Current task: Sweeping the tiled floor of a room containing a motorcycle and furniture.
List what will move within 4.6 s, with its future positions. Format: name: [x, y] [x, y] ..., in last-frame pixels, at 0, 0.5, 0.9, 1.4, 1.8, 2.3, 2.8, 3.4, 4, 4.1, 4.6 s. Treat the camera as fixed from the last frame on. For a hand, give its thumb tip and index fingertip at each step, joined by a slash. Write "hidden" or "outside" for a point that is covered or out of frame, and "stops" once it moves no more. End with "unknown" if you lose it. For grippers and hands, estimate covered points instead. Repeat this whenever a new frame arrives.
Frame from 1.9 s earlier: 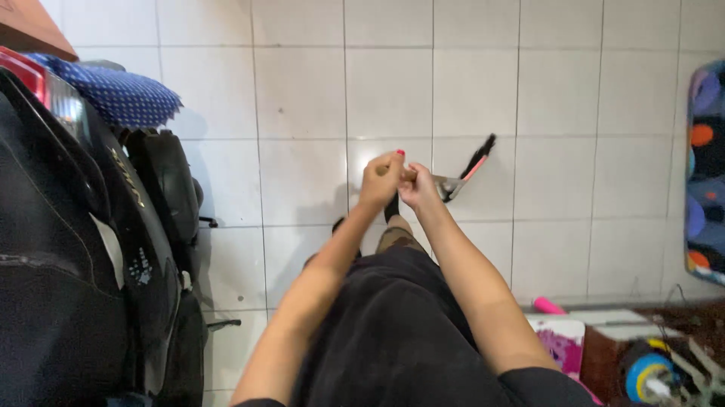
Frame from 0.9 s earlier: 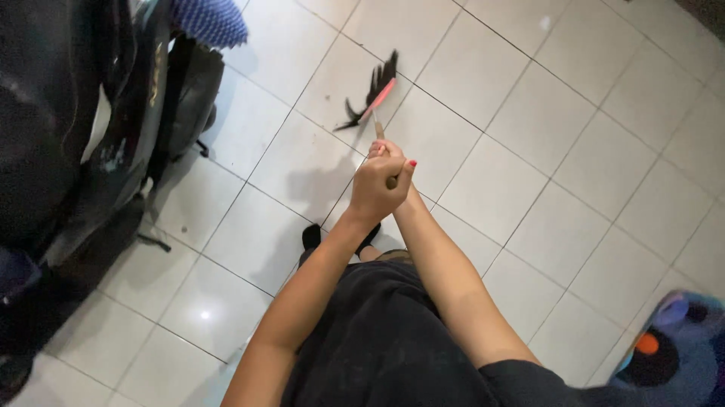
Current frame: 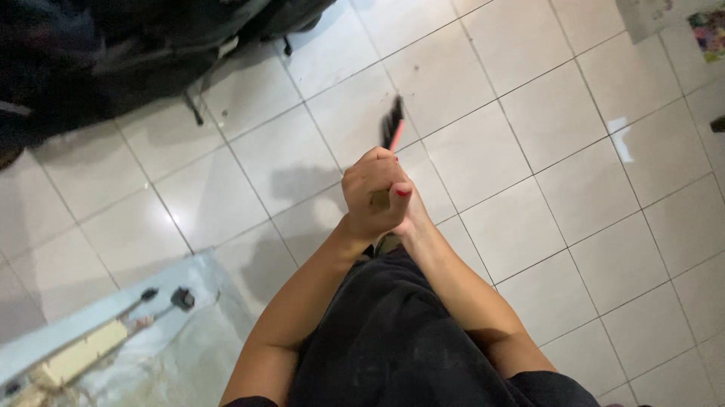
red broom with black bristles and wooden handle: [389, 147] [314, 225] [343, 205] [415, 125] [398, 129] [338, 211] [362, 163] [367, 121] [219, 168] [201, 170] [201, 137]
left hand: [412, 180]/[397, 190] [384, 206]/[367, 224] [432, 187]/[407, 199] [457, 157]/[443, 166] [449, 158]/[434, 169] [390, 154]/[386, 170] [435, 132]/[428, 142] [373, 151]/[377, 164] [286, 143]/[286, 155] [266, 141]/[269, 153] [268, 118]/[267, 132]
right hand: [390, 148]/[374, 160] [352, 193]/[353, 203] [386, 177]/[381, 187] [415, 133]/[421, 138] [402, 133]/[415, 141] [383, 147]/[394, 152] [385, 132]/[394, 143] [361, 127]/[369, 136] [263, 155]/[251, 160] [249, 147]/[233, 161] [237, 132]/[245, 139]

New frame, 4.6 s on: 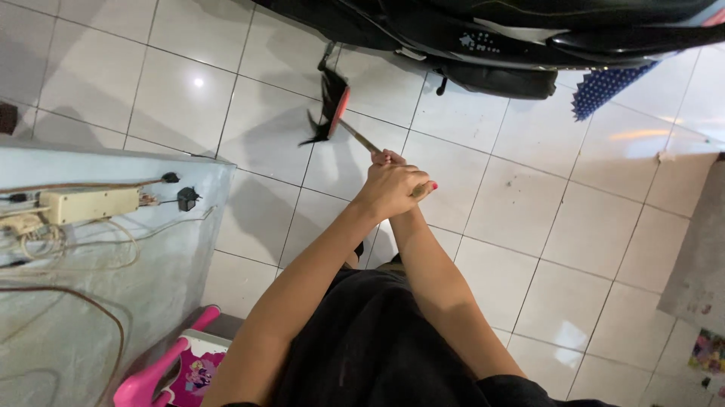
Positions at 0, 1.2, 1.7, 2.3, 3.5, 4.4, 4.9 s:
red broom with black bristles and wooden handle: [360, 138] [356, 109] [406, 93] [501, 141] [416, 111] [567, 145] [621, 165]
left hand: [431, 186]/[417, 191] [426, 168]/[413, 172] [450, 158]/[435, 161] [518, 195]/[502, 195] [459, 183]/[443, 185] [620, 225]/[602, 223] [636, 237]/[624, 234]
right hand: [383, 153]/[384, 163] [376, 127]/[369, 133] [408, 113]/[404, 117] [490, 152]/[488, 161] [420, 131]/[412, 133] [566, 167]/[555, 162] [589, 177]/[587, 185]

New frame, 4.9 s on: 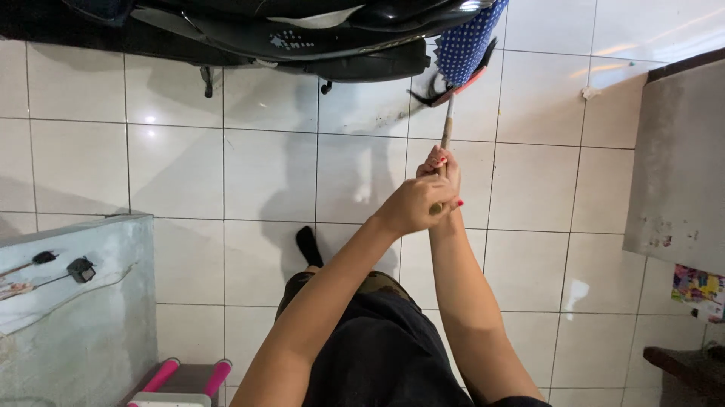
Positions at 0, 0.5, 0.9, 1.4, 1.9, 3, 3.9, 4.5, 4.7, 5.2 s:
red broom with black bristles and wooden handle: [447, 129] [347, 170] [292, 174] [376, 156] [441, 150] [338, 184] [375, 174] [280, 200] [290, 188] [377, 165]
left hand: [458, 207]/[449, 206] [440, 266]/[424, 262] [379, 211]/[362, 221] [452, 203]/[426, 210] [437, 204]/[424, 203] [433, 219]/[411, 223] [441, 263]/[411, 253] [365, 202]/[342, 210] [382, 200]/[356, 205] [447, 212]/[421, 208]
right hand: [441, 145]/[441, 155] [377, 191]/[372, 193] [329, 175]/[323, 181] [396, 161]/[398, 171] [433, 156]/[434, 168] [380, 176]/[378, 189] [398, 184]/[393, 194] [410, 175]/[386, 160] [399, 168]/[380, 160] [408, 163]/[400, 168]

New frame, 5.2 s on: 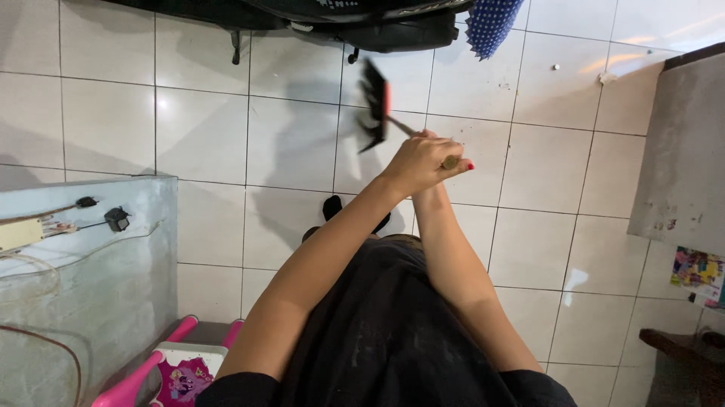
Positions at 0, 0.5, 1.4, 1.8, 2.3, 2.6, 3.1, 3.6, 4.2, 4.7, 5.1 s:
red broom with black bristles and wooden handle: [403, 128] [441, 131] [389, 186] [431, 164] [456, 119] [402, 96] [345, 98] [404, 52] [503, 12] [505, 28] [459, 44]
left hand: [472, 166]/[447, 164] [457, 188]/[440, 181] [499, 201]/[467, 194] [511, 216]/[490, 208] [448, 187]/[430, 177] [440, 155]/[422, 147] [430, 101]/[409, 100] [493, 83]/[470, 80] [548, 44]/[531, 43] [505, 64]/[494, 59] [556, 83]/[535, 74]
right hand: [430, 130]/[422, 136] [431, 138]/[432, 147] [436, 166]/[432, 170] [475, 177]/[457, 180] [440, 132]/[441, 144] [425, 124]/[415, 125] [433, 139]/[413, 132] [475, 116]/[445, 103] [506, 45]/[499, 47] [478, 53]/[476, 67] [496, 81]/[485, 75]

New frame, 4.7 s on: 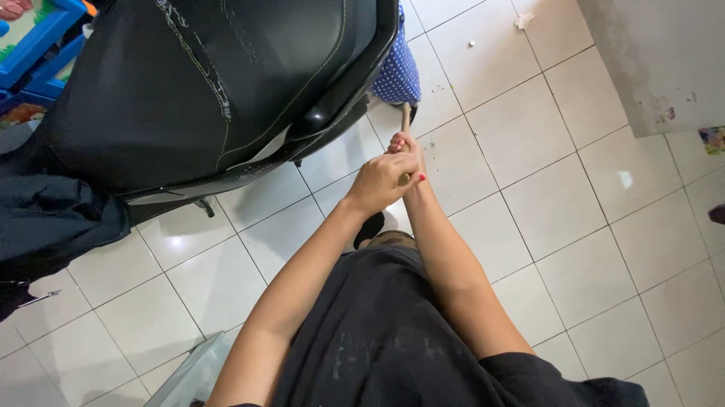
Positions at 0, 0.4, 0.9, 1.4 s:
red broom with black bristles and wooden handle: [406, 120] [376, 179] [360, 203] [419, 142]
left hand: [423, 176]/[411, 174] [471, 201]/[449, 196] [467, 185]/[442, 188] [479, 193]/[463, 190]
right hand: [398, 129]/[403, 141] [426, 165]/[414, 168] [427, 165]/[416, 173] [439, 151]/[434, 159]

